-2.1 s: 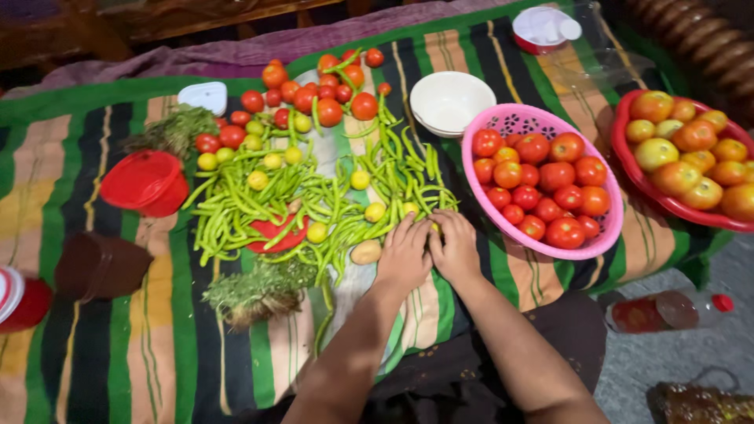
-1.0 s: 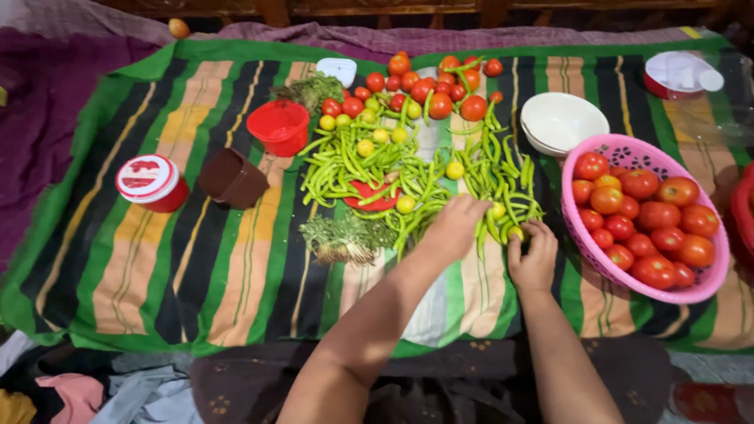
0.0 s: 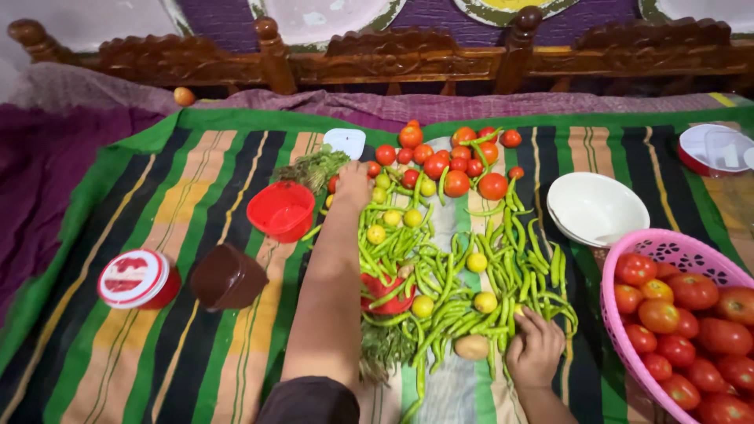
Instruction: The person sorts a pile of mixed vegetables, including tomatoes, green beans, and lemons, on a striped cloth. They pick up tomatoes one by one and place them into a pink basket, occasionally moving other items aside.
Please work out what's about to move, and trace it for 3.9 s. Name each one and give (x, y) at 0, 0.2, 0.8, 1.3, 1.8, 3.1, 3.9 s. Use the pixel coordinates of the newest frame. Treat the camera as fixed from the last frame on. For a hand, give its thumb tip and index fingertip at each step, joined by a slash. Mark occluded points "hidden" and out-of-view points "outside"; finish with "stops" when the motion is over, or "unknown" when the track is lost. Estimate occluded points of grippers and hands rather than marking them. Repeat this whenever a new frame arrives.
glossy red tomato: (367, 188) (367, 188) (367, 188) (402, 219) (456, 237) stops
small red tomato: (372, 168) (372, 168) (372, 165) (416, 178) (505, 234) stops
plump red tomato: (410, 137) (410, 137) (410, 137) (410, 137) (410, 137) (451, 206) (442, 266)
left hand: (373, 183)/(368, 164) (376, 177)/(370, 166) (377, 179)/(373, 162) (419, 209)/(414, 178) (465, 189)/(455, 171) (455, 189)/(454, 172) (498, 159)/(486, 131)

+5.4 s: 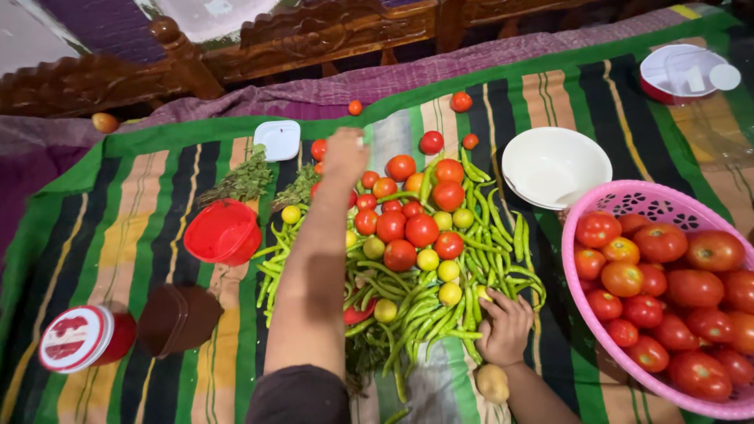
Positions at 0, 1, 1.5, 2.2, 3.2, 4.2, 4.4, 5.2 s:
light brown potato: (491, 383) (491, 383) (491, 383) (491, 383) (491, 383) (491, 383) (491, 383) (504, 395)
large orange-red tomato: (448, 196) (448, 196) (448, 196) (448, 196) (448, 196) (448, 196) (470, 217) (494, 313)
medium red tomato: (461, 102) (461, 102) (461, 102) (461, 102) (461, 110) (477, 163) (480, 179) (517, 214)
tiny orange-red tomato: (355, 107) (355, 107) (357, 106) (376, 153) hidden hidden hidden hidden
round red tomato: (320, 150) (327, 209) hidden hidden (337, 173) stops
yellow lemon: (483, 293) (478, 300) (476, 286) (486, 287) (495, 284) (501, 297) (501, 294) (504, 336)
left hand: (365, 147)/(361, 134) (347, 177)/(359, 182) (363, 119)/(356, 105) (384, 169)/(380, 145) (462, 125)/(457, 97) (478, 172)/(486, 163) (483, 189)/(489, 174) outside/(510, 423)
right hand: (487, 318)/(484, 300) (487, 317)/(484, 300) (488, 322)/(485, 306) (488, 316)/(486, 300) (486, 321)/(481, 309) (492, 321)/(490, 303) (492, 311)/(490, 294) (532, 288)/(528, 280)

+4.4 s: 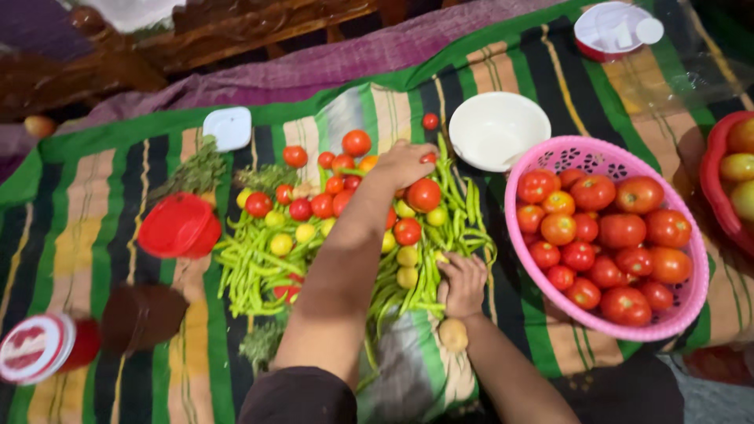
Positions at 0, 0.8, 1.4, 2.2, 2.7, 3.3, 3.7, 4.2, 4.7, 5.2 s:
red plastic jar: (71, 345) (71, 345) (71, 345) (71, 345) (71, 345) (71, 345) (71, 345) (71, 341) (66, 340) (337, 334)
round white and red jar lid: (32, 347) (32, 347) (32, 347) (32, 347) (32, 347) (32, 347) (32, 347) (49, 336) (16, 346) (347, 332)
light brown potato: (452, 334) (457, 349) (417, 323) (358, 285) stops
large orange-red tomato: (423, 194) (447, 279) (455, 286) (456, 270) (461, 281) (464, 297) (462, 296) (456, 294) (458, 306) (458, 316)
medium red tomato: (428, 158) (456, 191) stops
yellow lemon: (441, 257) (443, 296) stops
left hand: (431, 167)/(436, 153) (450, 398)/(458, 369) (404, 300)/(403, 283) (349, 317)/(344, 297) (298, 300)/(293, 283) (306, 304)/(301, 281) (155, 311)/(138, 303) (102, 325)/(7, 354) (70, 347)/outside (366, 359)/(301, 302)
right hand: (445, 278)/(442, 262) (478, 253)/(475, 247) (451, 312)/(449, 289) (456, 297)/(447, 279) (450, 299)/(448, 279) (453, 305)/(458, 283) (451, 308)/(457, 284) (451, 304)/(453, 290) (456, 311)/(460, 296) (377, 333)/(385, 287)

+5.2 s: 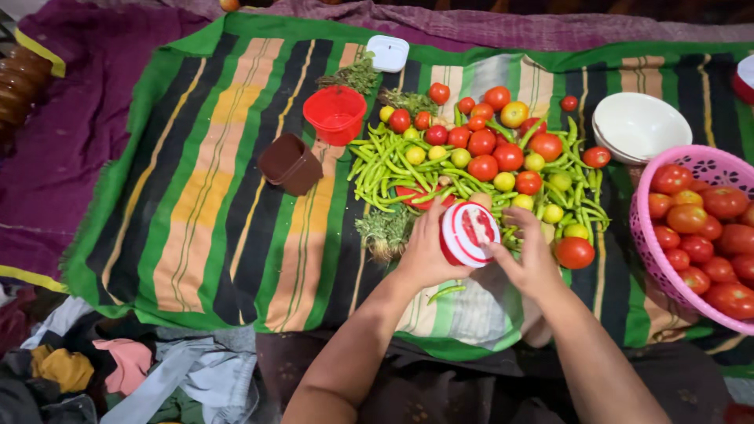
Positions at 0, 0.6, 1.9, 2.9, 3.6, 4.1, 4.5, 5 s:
red plastic jar: (455, 237) (465, 237) (452, 241) (461, 230) (342, 196) stops
round white and red jar lid: (474, 233) (480, 231) (470, 237) (515, 235) (532, 216) stops
small ginger piece: (444, 180) (444, 180) (444, 180) (444, 180) (444, 180) (443, 182) (449, 173) (457, 159)
left hand: (474, 265)/(440, 196) (474, 271)/(454, 200) (464, 269)/(444, 209) (462, 261)/(438, 204) (368, 210)/(335, 183) (364, 208)/(319, 192) (367, 208)/(325, 187) (368, 204)/(322, 184)
right hand: (491, 247)/(512, 212) (462, 246)/(477, 201) (482, 269)/(457, 210) (539, 231)/(516, 217) (513, 235)/(516, 213) (450, 186)/(450, 181) (450, 191)/(450, 191) (479, 156)/(472, 157)

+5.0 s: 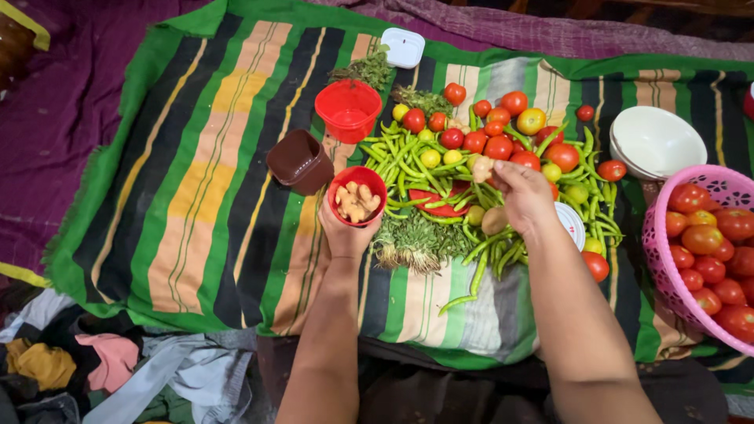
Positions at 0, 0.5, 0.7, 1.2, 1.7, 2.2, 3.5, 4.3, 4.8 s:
red plastic jar: (357, 197) (364, 194) (366, 195) (372, 196) (373, 199) (371, 202) (374, 199) (372, 197) (365, 196)
small ginger piece: (482, 168) (426, 158) (371, 174) (374, 193) hidden hidden hidden hidden hidden
knobbly ginger piece: hidden hidden hidden hidden hidden hidden (390, 184) (370, 192) (363, 193)
right hand: (501, 165)/(493, 165) (443, 152)/(432, 151) (383, 166)/(375, 166) (380, 186)/(375, 180) (467, 125)/(467, 121) (460, 130)/(446, 124) (402, 190)/(398, 172) (401, 199)/(401, 182) (521, 250)/(540, 219)

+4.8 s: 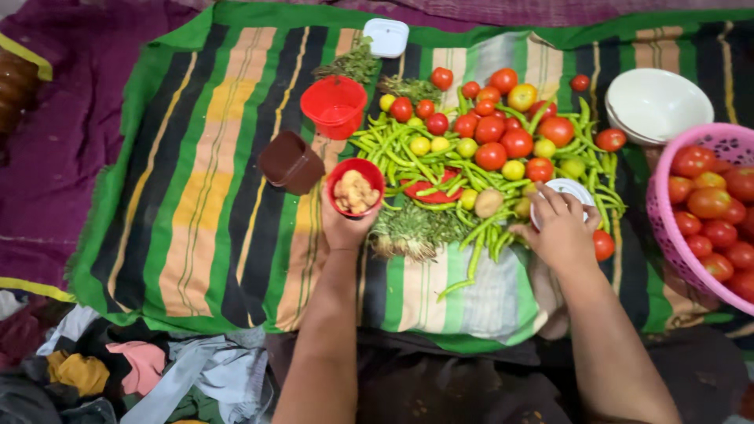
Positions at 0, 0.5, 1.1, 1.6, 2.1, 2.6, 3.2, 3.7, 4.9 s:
red plastic jar: (356, 188) (346, 182) (513, 257) (515, 255) (506, 257) (509, 257) (511, 250) (517, 241) (543, 245)
round white and red jar lid: (563, 204) (645, 198) (680, 220) (607, 237) (537, 251) (540, 246) (541, 236) (547, 227) (580, 218)
knobbly ginger piece: (353, 185) (343, 174) (508, 247) (511, 242) hidden hidden hidden hidden hidden
left hand: (379, 204)/(335, 177) (378, 204)/(323, 177) (522, 294)/(510, 234) (519, 289)/(497, 229) (517, 288)/(489, 227) (514, 288)/(493, 226) (518, 283)/(492, 216) (531, 271)/(512, 206) (523, 271)/(537, 198)
right hand: (516, 229)/(532, 196) (636, 208)/(641, 192) (689, 241)/(700, 232) (621, 242)/(622, 216) (533, 251)/(537, 223) (508, 287)/(520, 243) (539, 266)/(536, 244) (515, 276)/(560, 227) (535, 278)/(586, 215)

